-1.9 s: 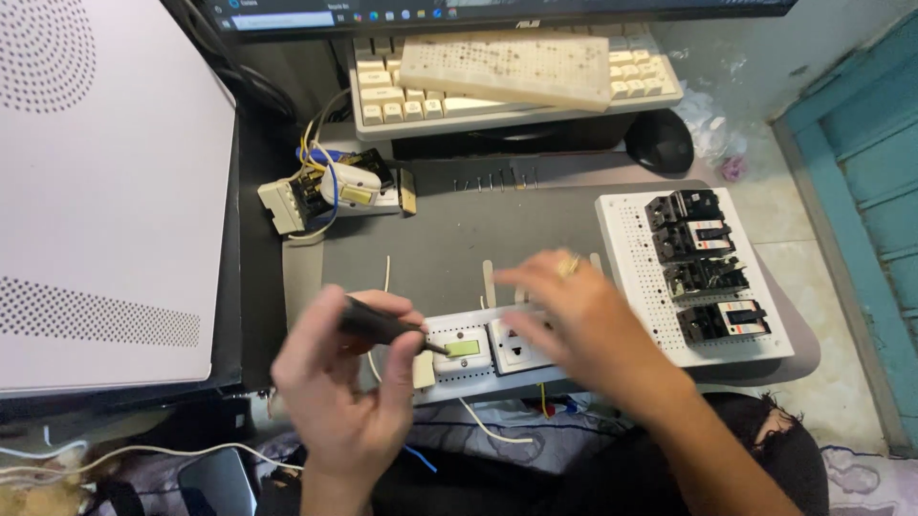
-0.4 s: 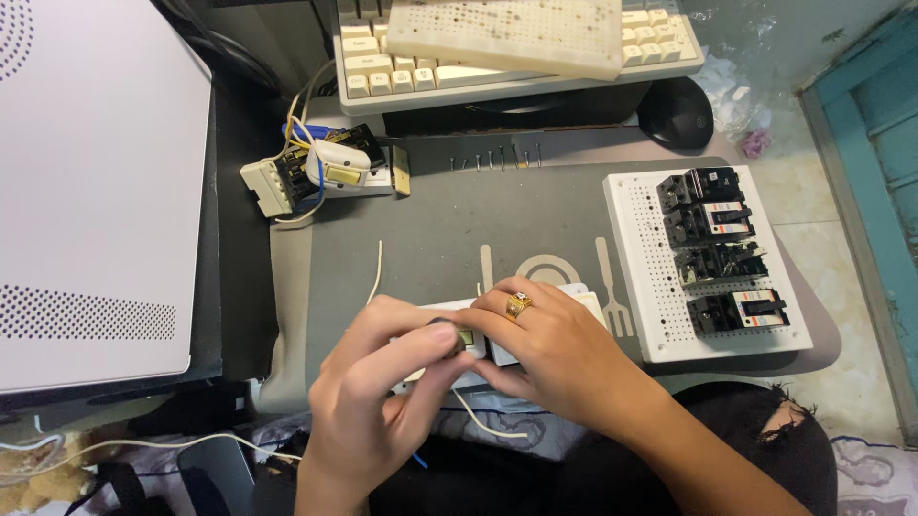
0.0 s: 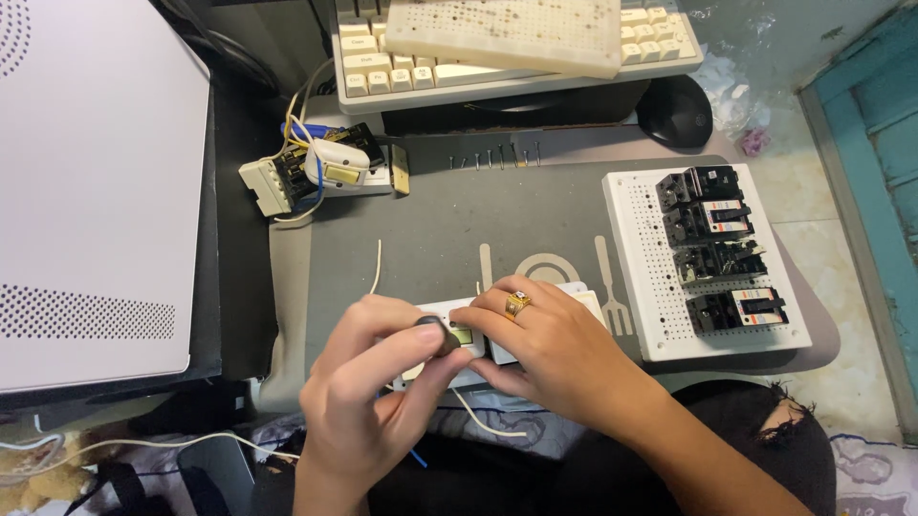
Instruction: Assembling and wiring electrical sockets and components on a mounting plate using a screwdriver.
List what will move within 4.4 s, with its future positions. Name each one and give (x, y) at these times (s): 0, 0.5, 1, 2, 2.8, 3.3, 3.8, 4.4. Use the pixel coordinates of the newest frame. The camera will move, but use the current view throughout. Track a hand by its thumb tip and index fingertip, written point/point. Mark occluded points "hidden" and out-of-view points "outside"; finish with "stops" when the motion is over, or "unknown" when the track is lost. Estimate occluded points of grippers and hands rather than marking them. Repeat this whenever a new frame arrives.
black-handled screwdriver: (438, 335) (446, 344) (437, 354) (412, 348) (364, 354) (356, 356) (386, 294) (396, 295)
white switch with green rocker and wires: (463, 337) (463, 337) (463, 337) (463, 337) (463, 337) (448, 333) (441, 331) (452, 334)
left hand: (459, 352)/(425, 336) (434, 357)/(434, 329) (466, 369)/(422, 360) (441, 359)/(387, 351) (397, 358)/(325, 355) (385, 356)/(309, 349) (456, 356)/(443, 309) (462, 363)/(434, 326)
right hand: (465, 353)/(456, 318) (473, 355)/(457, 317) (466, 355)/(458, 317) (446, 347)/(466, 348) (472, 339)/(476, 349) (489, 329)/(488, 329) (480, 316)/(480, 328) (538, 255)/(521, 231)

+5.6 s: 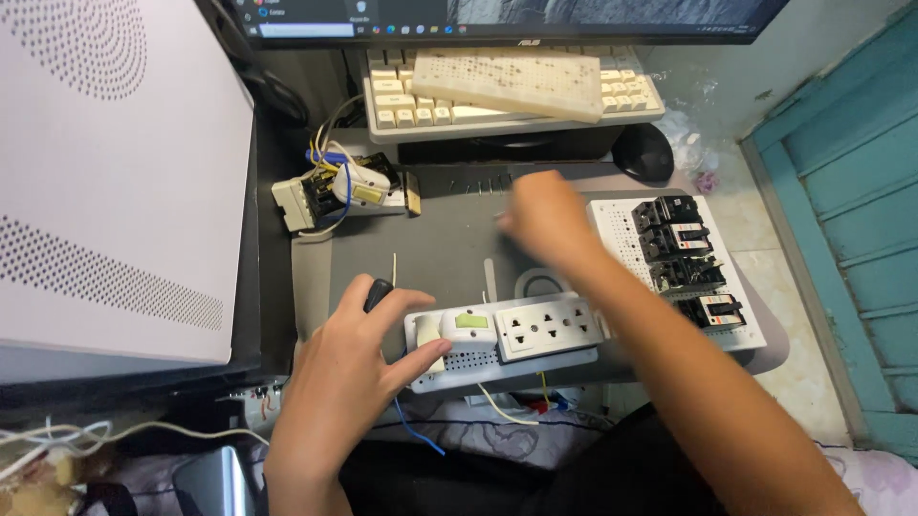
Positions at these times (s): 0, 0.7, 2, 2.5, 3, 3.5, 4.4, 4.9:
black-handled screwdriver: (377, 295) (378, 299) (367, 289) (400, 279) (416, 283) (426, 307) hidden hidden
white switch with green rocker and wires: (469, 324) (469, 324) (455, 318) (475, 274) (479, 249) (482, 274) (329, 272) (308, 262)
small metal screw: (499, 218) hidden (548, 177) stops
left hand: (447, 344)/(426, 314) (445, 348)/(431, 316) (476, 344)/(443, 290) (467, 315)/(455, 272) (451, 314)/(470, 296) (465, 305)/(501, 309) (379, 301)/(397, 261) (359, 298)/(330, 252)
right hand: (505, 225)/(528, 223) (551, 182)/(554, 190) (510, 372)/(495, 312) (513, 376)/(496, 315) (494, 399)/(494, 308) (496, 386)/(500, 322) (492, 386)/(491, 319) (494, 385)/(492, 317)

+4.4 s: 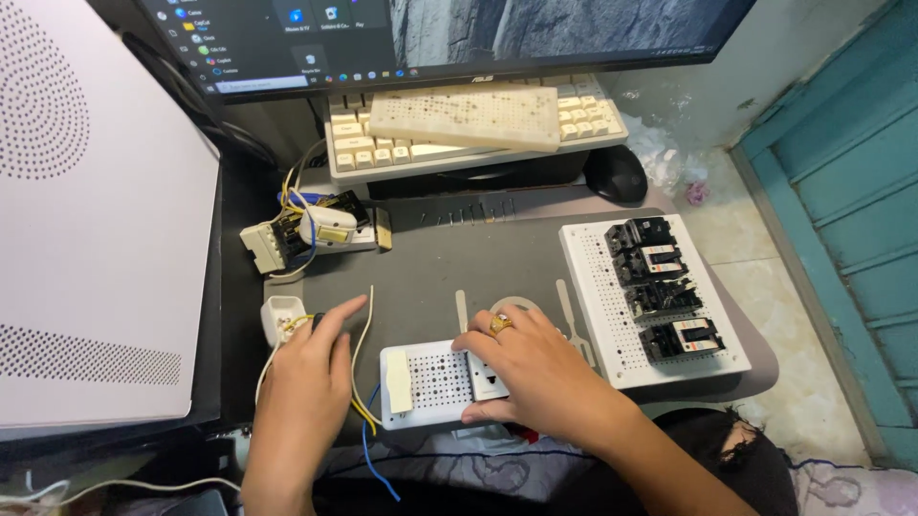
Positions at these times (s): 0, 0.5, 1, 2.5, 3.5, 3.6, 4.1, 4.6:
black-handled screwdriver: hidden hidden (289, 335) (368, 340) (419, 347) (419, 344) (311, 317) (261, 314)
white switch with green rocker and wires: (284, 318) (262, 310) (323, 316) (344, 305) (344, 305) (344, 305) (349, 304) (298, 291)
left hand: (343, 341)/(362, 299) (324, 339)/(294, 295) (318, 320)/(319, 287) (422, 391)/(408, 330) (467, 383)/(467, 313) (453, 372)/(467, 311) (364, 338)/(351, 304) (318, 317)/(299, 306)
right hand: (462, 422)/(459, 352) (466, 421)/(460, 351) (464, 419)/(460, 351) (466, 405)/(467, 345) (464, 355)/(456, 359) (443, 374)/(447, 368) (482, 481)/(462, 470) (401, 449)/(402, 439)

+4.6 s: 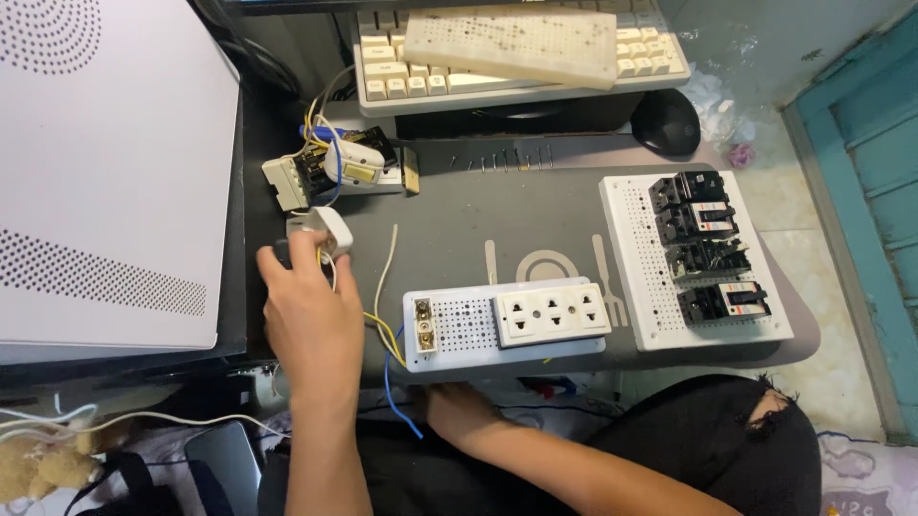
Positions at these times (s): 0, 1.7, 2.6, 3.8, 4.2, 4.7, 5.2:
black-handled screwdriver: (284, 254) (234, 303) (302, 292) (397, 282) (410, 285) (395, 286) (396, 288)
white perforated plate with triple socket: (505, 324) (505, 324) (505, 324) (492, 321) stops
left hand: (342, 261)/(323, 248) (282, 305)/(323, 272) (329, 306)/(332, 233) (408, 292)/(390, 266) (411, 294)/(412, 271) (400, 300)/(383, 274) (404, 302)/(394, 265)

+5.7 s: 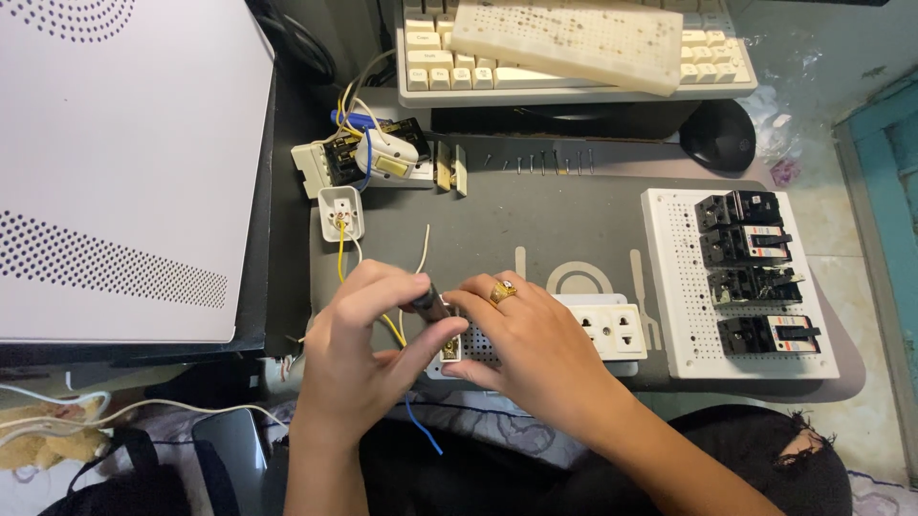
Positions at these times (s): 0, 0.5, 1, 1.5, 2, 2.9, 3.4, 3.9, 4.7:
black-handled screwdriver: (427, 304) (439, 303) stops
left hand: (457, 325)/(419, 281) (463, 323)/(429, 297) (451, 323)/(423, 299) (461, 329)/(437, 307) (453, 324)/(438, 304) (460, 326)/(434, 305) (461, 331)/(437, 305) (455, 326)/(436, 302) (458, 330)/(435, 310)

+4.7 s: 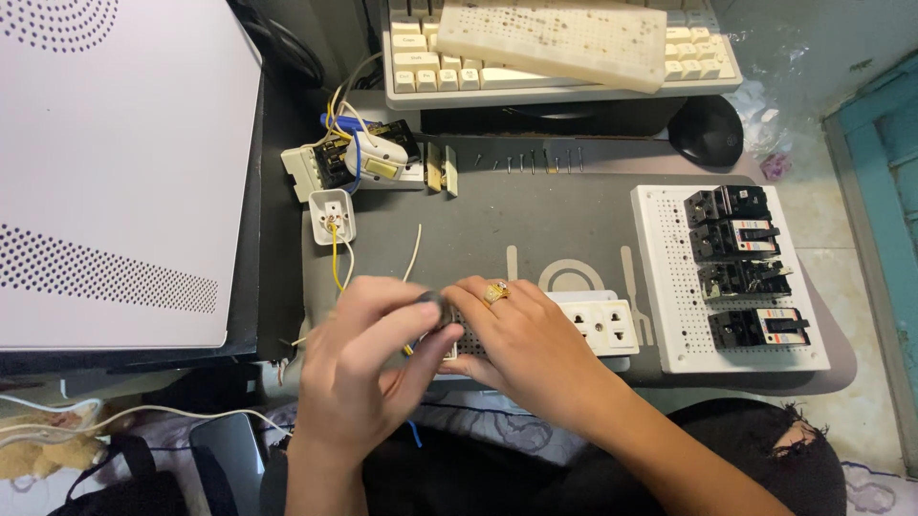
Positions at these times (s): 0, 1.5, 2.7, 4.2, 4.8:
black-handled screwdriver: (432, 307) (415, 276) (418, 249) (442, 270) (418, 255)
white fuse holder base with blue wire: (449, 343) (457, 332) (471, 300) (478, 282) (479, 271)
white perforated plate with triple socket: (524, 334) (554, 321) stops
left hand: (448, 330)/(423, 311) (444, 310)/(446, 320) (469, 301)/(464, 284) (453, 302)/(458, 293) (465, 301)/(469, 300)
right hand: (439, 362)/(446, 299) (464, 368)/(452, 307) (472, 312)/(469, 267) (484, 296)/(473, 270) (476, 297)/(478, 281)

